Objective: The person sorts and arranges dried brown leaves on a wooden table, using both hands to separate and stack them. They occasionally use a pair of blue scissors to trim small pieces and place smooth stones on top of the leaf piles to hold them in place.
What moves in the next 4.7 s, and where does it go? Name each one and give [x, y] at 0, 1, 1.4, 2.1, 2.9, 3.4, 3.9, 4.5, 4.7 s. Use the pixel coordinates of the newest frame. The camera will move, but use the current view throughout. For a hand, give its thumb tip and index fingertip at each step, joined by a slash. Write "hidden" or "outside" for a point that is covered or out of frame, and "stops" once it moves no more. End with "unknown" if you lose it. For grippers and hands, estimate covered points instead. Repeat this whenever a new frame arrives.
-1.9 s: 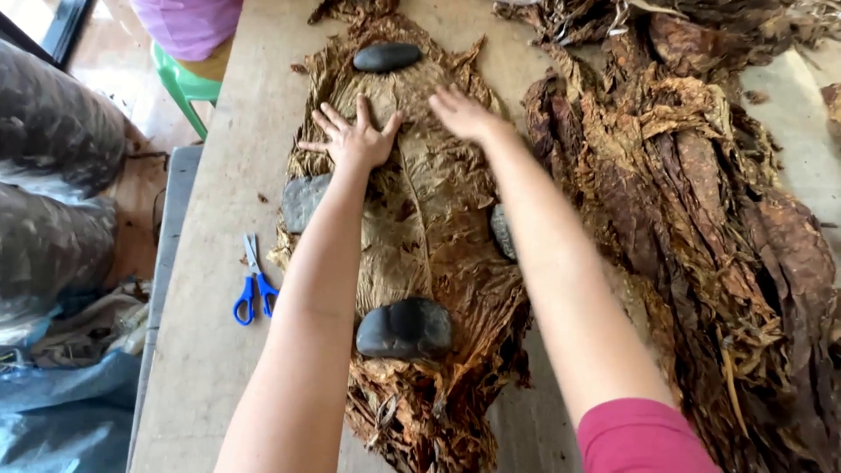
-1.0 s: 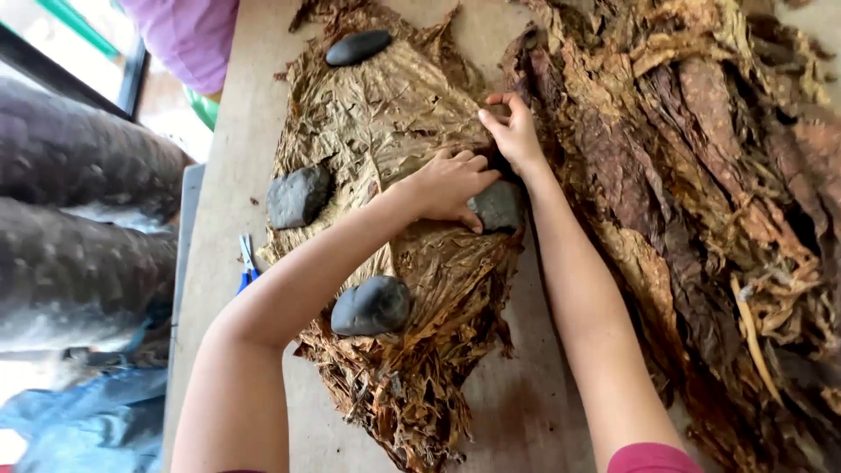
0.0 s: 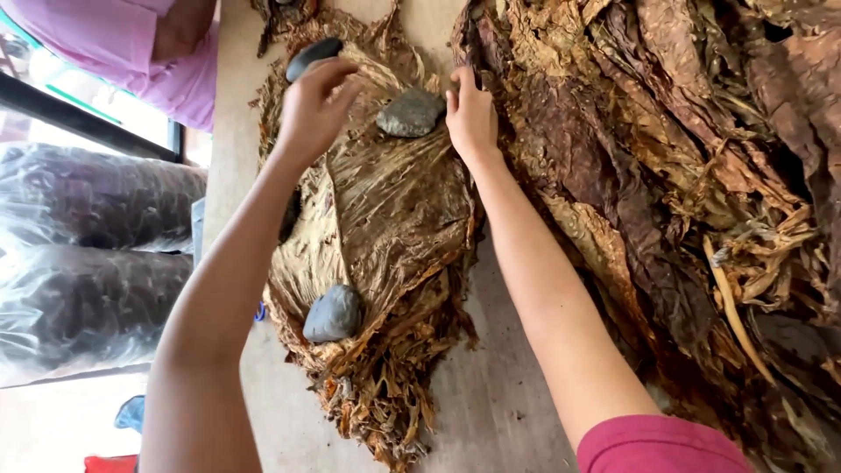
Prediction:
left hand: [362, 89]/[362, 69] [349, 223]/[342, 188] [352, 217]/[344, 184] [349, 210]/[346, 189] [339, 216]/[339, 193] [341, 216]/[339, 193] [322, 226]/[312, 200] [322, 246]/[309, 224] [324, 244]/[308, 220]
right hand: [451, 92]/[453, 81] [334, 193]/[333, 159] [354, 197]/[357, 161] [364, 191]/[366, 155] [368, 194]/[374, 156] [363, 202]/[373, 162] [375, 210]/[403, 158] [398, 244]/[446, 201] [346, 204]/[380, 157]

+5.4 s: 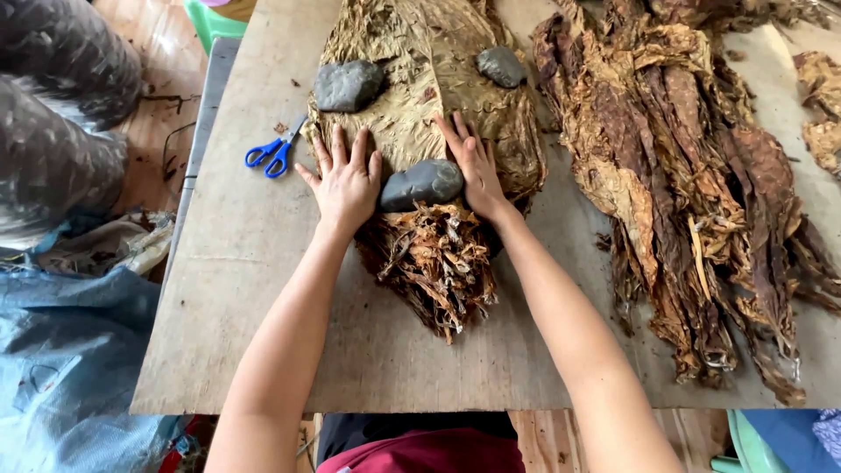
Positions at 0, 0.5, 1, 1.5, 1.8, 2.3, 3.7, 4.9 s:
dark brown dried leaf with tan inside: hidden hidden hidden hidden hidden hidden [654, 52] [509, 95]
broad orange-brown dried leaf: [614, 184] [614, 184] [614, 184] [614, 184] [614, 184] [647, 209] [579, 99] [628, 159]
left hand: [379, 155]/[364, 131] [381, 145]/[367, 123] [509, 263]/[522, 232] [509, 280]/[530, 250] [580, 250]/[616, 202] [502, 80]/[525, 53] [589, 228]/[583, 143] [495, 40]/[473, 52]
right hand: [455, 141]/[441, 109] [459, 214]/[459, 172] [451, 232]/[458, 184] [516, 226]/[518, 181] [619, 242]/[652, 194] [696, 204]/[704, 196] outside [620, 216]/[619, 198]

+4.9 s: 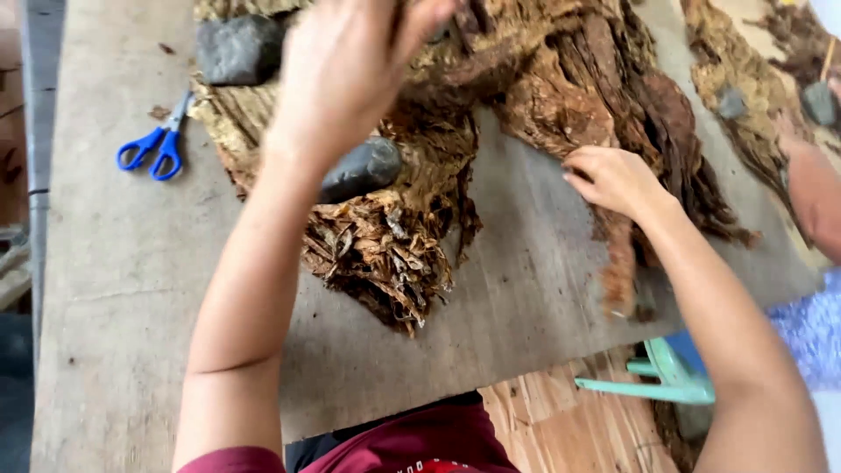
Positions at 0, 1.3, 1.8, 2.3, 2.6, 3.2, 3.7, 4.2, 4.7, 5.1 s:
blue-handled scissors: [159, 142] hidden [134, 116] [464, 44] [554, 52] [521, 43] [550, 58] [529, 58] [528, 99] [514, 62]
dark brown dried leaf with tan inside: [460, 66] hidden [546, 45] [546, 15] outside outside [494, 2] [494, 10] [498, 14] [464, 9]
broad orange-brown dried leaf: [562, 118] [619, 198] stops
left hand: outside/[411, 12] [191, 117]/[179, 104] [127, 140]/[110, 111] [419, 97]/[427, 51] [521, 108]/[515, 87] [523, 99]/[516, 46] [531, 120]/[530, 94] [504, 111]/[503, 79] [516, 148]/[520, 138] [511, 120]/[514, 101]

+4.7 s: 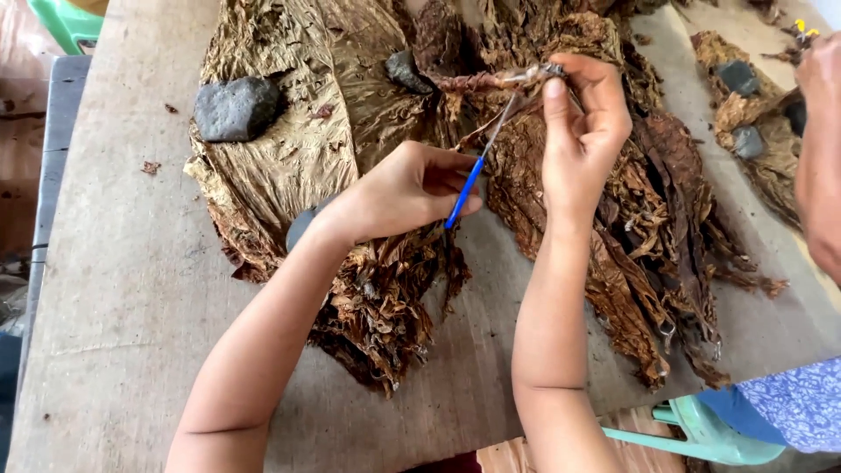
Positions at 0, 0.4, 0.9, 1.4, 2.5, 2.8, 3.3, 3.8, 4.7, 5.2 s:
blue-handled scissors: [477, 167] [460, 134] [457, 133] [425, 142] [446, 285] [452, 326] [421, 302] [105, 164] [139, 217] [139, 217]
dark brown dried leaf with tan inside: [463, 76] [426, 74] [418, 95] hidden hidden [367, 171] [367, 171] [367, 171] [402, 122] [410, 89]
left hand: [483, 206]/[491, 194] [476, 179]/[481, 160] [470, 181]/[479, 152] [450, 167]/[440, 117] unknown
right hand: [549, 78]/[558, 60] [498, 95]/[498, 76] [504, 100]/[504, 79] unknown

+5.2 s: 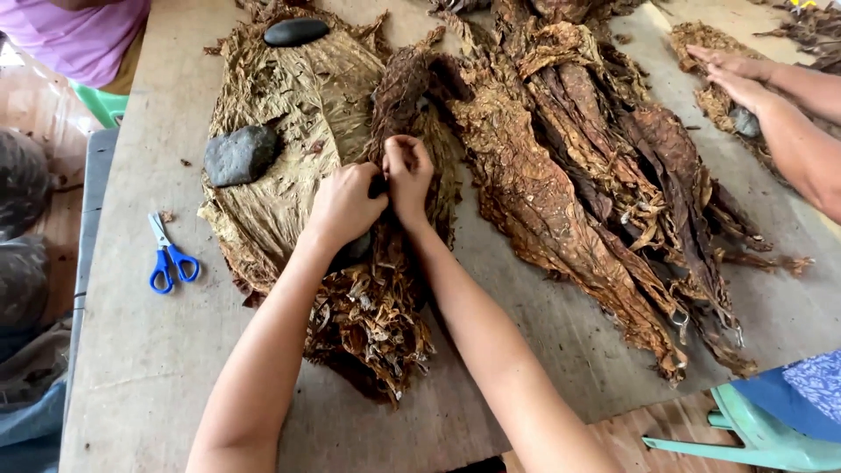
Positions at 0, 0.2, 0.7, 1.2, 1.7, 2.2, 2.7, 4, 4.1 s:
dark brown dried leaf with tan inside: [398, 112] [396, 113] [394, 117] [397, 134] [399, 173] [380, 176] [379, 187] [392, 160] [390, 158]
left hand: [384, 199]/[375, 190] [384, 207]/[362, 173] [373, 188]/[361, 162] [381, 161]/[388, 136] [361, 134]/[371, 116] [345, 124]/[340, 107] [350, 119]/[340, 123] [339, 140]/[319, 121] [336, 136]/[321, 122]
right hand: [384, 140]/[385, 138] [410, 141]/[413, 148] [419, 140]/[420, 148] [436, 119]/[432, 126] [387, 126]/[394, 88] [365, 142]/[359, 114] [364, 149]/[349, 144] [458, 110]/[461, 99] [442, 132]/[443, 102]

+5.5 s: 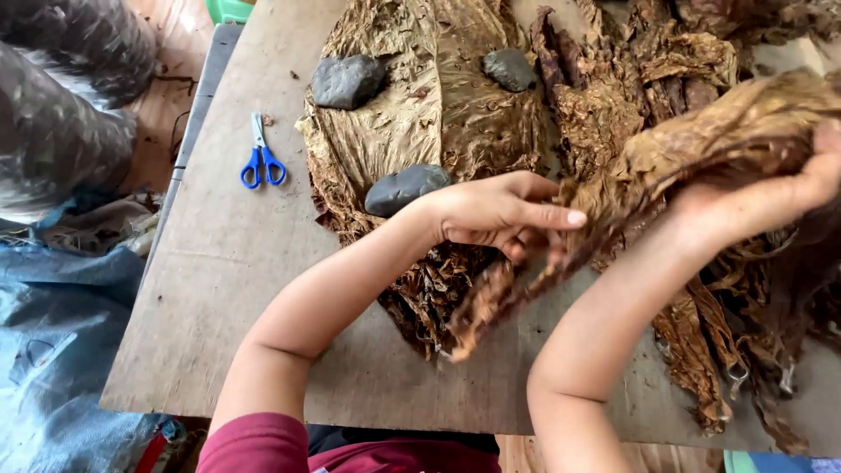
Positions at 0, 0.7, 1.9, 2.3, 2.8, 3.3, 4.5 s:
dark brown dried leaf with tan inside: [657, 164] [392, 11] [473, 75] [476, 96] [470, 92] [460, 81] [456, 81]
left hand: [575, 220]/[585, 222] [441, 48]/[439, 12] [455, 105]/[446, 98] [442, 113]/[463, 99] [474, 138]/[439, 67] [444, 107]/[386, 39] [421, 116]/[396, 76]
right hand: [831, 143]/[807, 111] [583, 94]/[592, 49] [480, 104]/[478, 109] [490, 125]/[501, 110] [483, 117]/[498, 109] [499, 133]/[501, 123] [500, 144]/[493, 123]

